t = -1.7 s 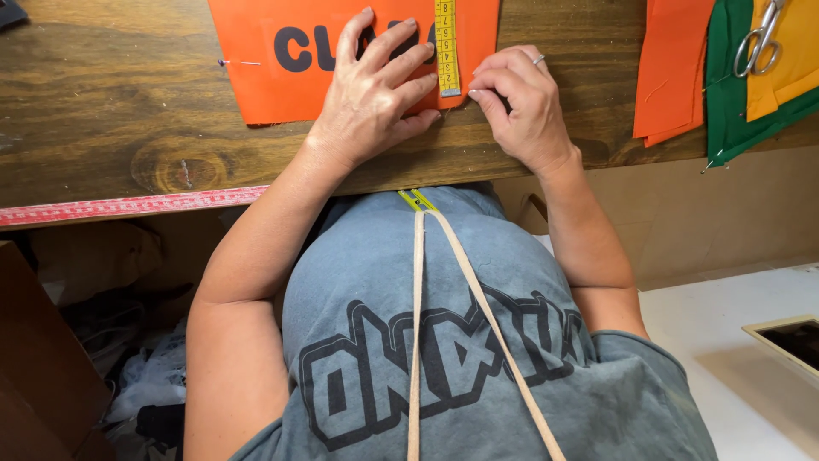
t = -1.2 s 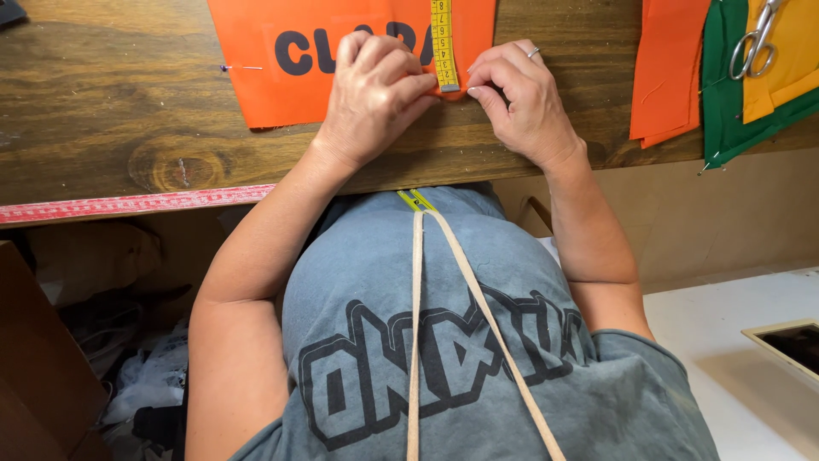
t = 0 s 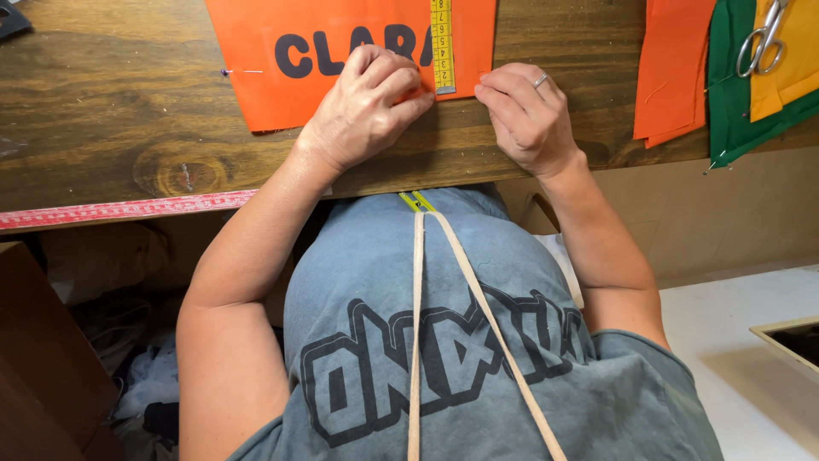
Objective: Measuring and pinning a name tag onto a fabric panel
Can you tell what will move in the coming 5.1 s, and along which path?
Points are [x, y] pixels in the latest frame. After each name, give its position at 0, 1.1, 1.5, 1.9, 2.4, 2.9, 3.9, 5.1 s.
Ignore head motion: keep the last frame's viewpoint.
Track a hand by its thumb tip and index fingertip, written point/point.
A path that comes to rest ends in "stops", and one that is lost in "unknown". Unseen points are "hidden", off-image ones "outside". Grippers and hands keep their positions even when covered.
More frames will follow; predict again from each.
orange fabric panel lettered CLARA: [348, 58] [348, 51] [349, 49] [349, 45] [352, 41] [359, 45] [346, 40] [346, 40]
left hand: [418, 85]/[426, 95] [444, 131]/[444, 106] [398, 89]/[410, 91] [403, 94]/[409, 88] [363, 103]/[366, 93] [269, 85]/[242, 74] [300, 77]/[271, 44] [416, 119]/[431, 91]
right hand: [490, 85]/[479, 88] [465, 111]/[455, 97] [469, 105]/[459, 95] [474, 106]/[453, 96] [473, 105]/[452, 95] [475, 108]/[452, 96] [474, 133]/[444, 101] [442, 51]/[460, 47]

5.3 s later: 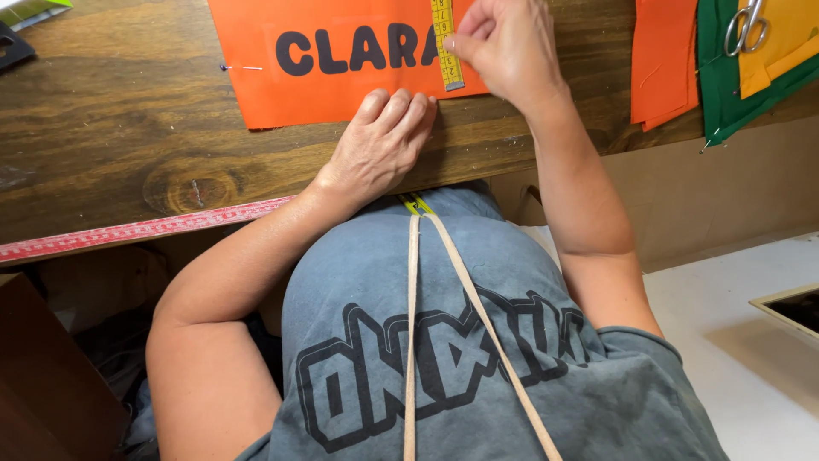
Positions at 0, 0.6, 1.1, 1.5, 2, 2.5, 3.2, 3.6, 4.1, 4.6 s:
yellow measuring tape: [447, 45] [449, 47] [447, 53] [466, 56] [456, 53] stops
left hand: [419, 119]/[432, 96] [422, 128]/[436, 104] [418, 129]/[432, 106] [417, 127]/[432, 102] [415, 131]/[437, 105] [412, 129]/[432, 105] [413, 126]/[431, 104] [411, 127]/[430, 105] [423, 114]/[445, 93] [421, 115]/[452, 89]
right hand: [440, 42]/[459, 40] [440, 10]/[471, 30] [430, 24]/[459, 26] [455, 32]/[469, 32] [454, 23]/[467, 18] [452, 24]/[468, 22] [454, 19]/[467, 25] [451, 25]/[468, 28] [451, 24]/[466, 30] [453, 25]/[466, 35]

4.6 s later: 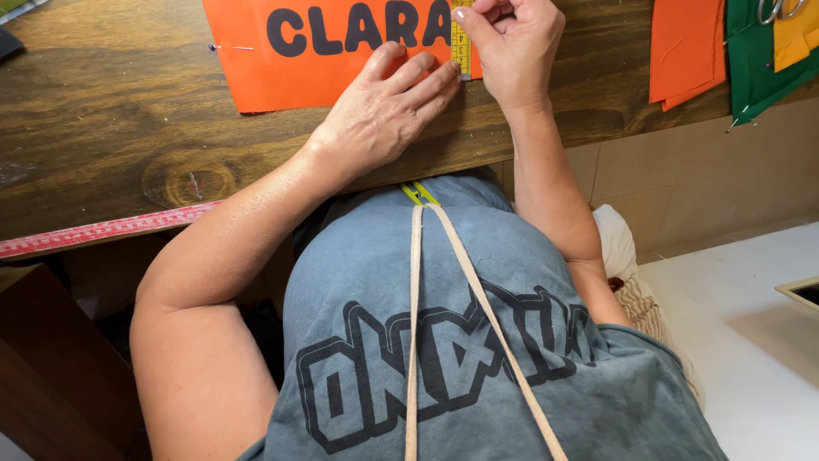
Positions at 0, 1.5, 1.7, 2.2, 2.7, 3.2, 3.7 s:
left hand: [426, 104]/[459, 76] [427, 100]/[463, 78] [431, 101]/[463, 80] [427, 88]/[430, 79] [422, 90]/[422, 97] [436, 87]/[459, 77] [436, 84]/[458, 77]
right hand: [460, 6]/[474, 17] [490, 88]/[484, 78] [491, 89]/[481, 79] [490, 91]/[470, 79] [496, 97]/[473, 80] stops

